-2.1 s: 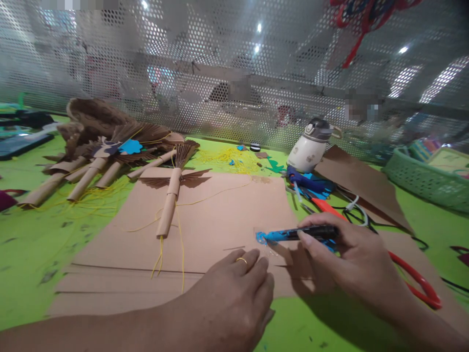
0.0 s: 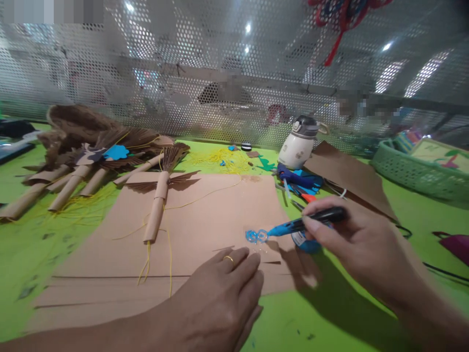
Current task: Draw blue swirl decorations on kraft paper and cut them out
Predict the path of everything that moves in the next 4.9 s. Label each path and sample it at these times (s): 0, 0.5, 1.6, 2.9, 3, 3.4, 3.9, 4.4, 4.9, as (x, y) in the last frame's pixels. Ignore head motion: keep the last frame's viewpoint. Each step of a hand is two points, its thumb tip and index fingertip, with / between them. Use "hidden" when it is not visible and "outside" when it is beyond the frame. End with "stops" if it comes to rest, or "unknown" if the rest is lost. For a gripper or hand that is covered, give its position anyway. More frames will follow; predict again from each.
black marker with blue paint-covered tip: (308, 222) (291, 230) (294, 225) (352, 205) (357, 204) (334, 212) (314, 220) (292, 229) (295, 228)
left hand: (261, 298)/(263, 282) (264, 301)/(262, 282) (264, 300)/(263, 281) (259, 301)/(260, 292) (259, 301)/(260, 293) (278, 307)/(275, 279) (261, 299)/(263, 284) (264, 301)/(264, 282) (263, 303)/(263, 282)
right hand: (308, 219)/(306, 220) (294, 229)/(288, 229) (294, 223)/(290, 223) unknown

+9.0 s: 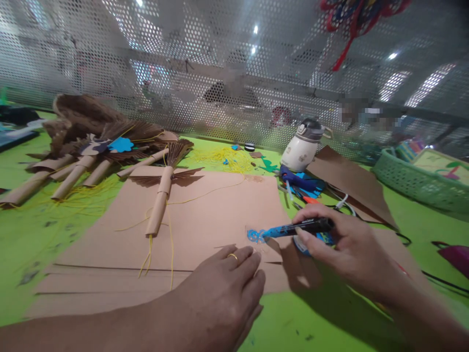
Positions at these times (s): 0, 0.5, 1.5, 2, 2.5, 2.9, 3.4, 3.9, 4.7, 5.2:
black marker with blue paint-covered tip: (297, 229) (297, 231) (373, 205) (334, 216) (335, 223) (296, 234) (296, 234) (315, 227) (295, 237) (298, 234)
left hand: (263, 297)/(262, 279) (261, 296)/(261, 279) (264, 298)/(263, 290) (265, 300)/(261, 289) (259, 303)/(261, 291) (251, 306)/(260, 295) (253, 305)/(260, 291) (258, 302)/(261, 289) (256, 304)/(250, 300) (258, 304)/(259, 293)
right hand: (299, 230)/(292, 230) (300, 232)/(292, 233) (379, 186)/(383, 195) (328, 207)/(327, 218) (322, 223)/(322, 224) (302, 232)/(295, 232) (301, 233)/(295, 234) (314, 226)/(310, 225) (298, 235)/(293, 237) (300, 234)/(295, 235)

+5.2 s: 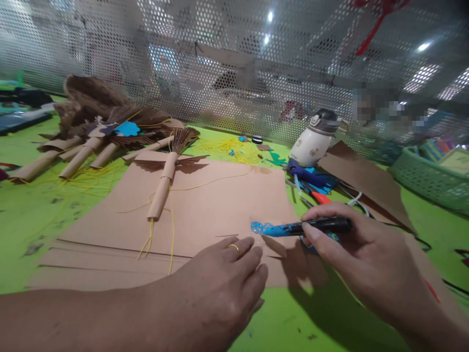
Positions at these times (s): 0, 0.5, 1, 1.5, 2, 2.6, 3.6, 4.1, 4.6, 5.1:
right hand: (307, 227)/(301, 229) (304, 229)/(298, 233) (302, 232)/(295, 235) (303, 234)/(296, 235) (305, 229)/(298, 231) (308, 229)/(300, 232) (311, 226)/(303, 227) (310, 227)/(302, 229) (314, 224)/(309, 222) (309, 223)/(305, 224)

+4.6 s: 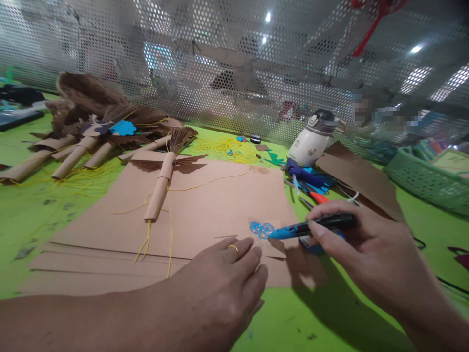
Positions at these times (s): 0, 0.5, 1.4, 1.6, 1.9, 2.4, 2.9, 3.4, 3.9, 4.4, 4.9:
right hand: (313, 224)/(308, 222) (309, 223)/(304, 224) (308, 227)/(302, 233) (308, 224)/(304, 228) (306, 224)/(301, 228) (309, 222)/(305, 224) (310, 224)/(307, 227) (307, 226)/(302, 230) (308, 223)/(308, 225) (305, 221)/(304, 224) (304, 222)/(304, 224)

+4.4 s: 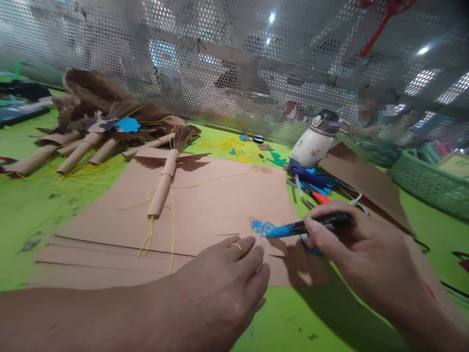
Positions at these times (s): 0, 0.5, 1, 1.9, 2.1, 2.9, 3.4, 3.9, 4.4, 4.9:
black marker with blue paint-covered tip: (309, 225) (310, 226) (307, 226) (313, 224) (312, 229) (328, 223) (321, 228) (314, 234) (309, 238) (319, 232)
left hand: (254, 294)/(257, 284) (252, 297)/(258, 285) (253, 298)/(260, 285) (254, 296)/(262, 281) (254, 297)/(258, 285) (257, 293)/(258, 287) (248, 301)/(263, 284) (247, 301)/(258, 286) (251, 301)/(261, 283) (251, 304)/(264, 284)
right hand: (308, 221)/(307, 224) (307, 221)/(307, 224) (307, 222)/(306, 226) (310, 221)/(309, 222) (311, 222)/(310, 224) (326, 216)/(325, 218) (320, 224)/(316, 224) (314, 228)/(312, 232) (307, 236)/(305, 236) (311, 233)/(308, 230)

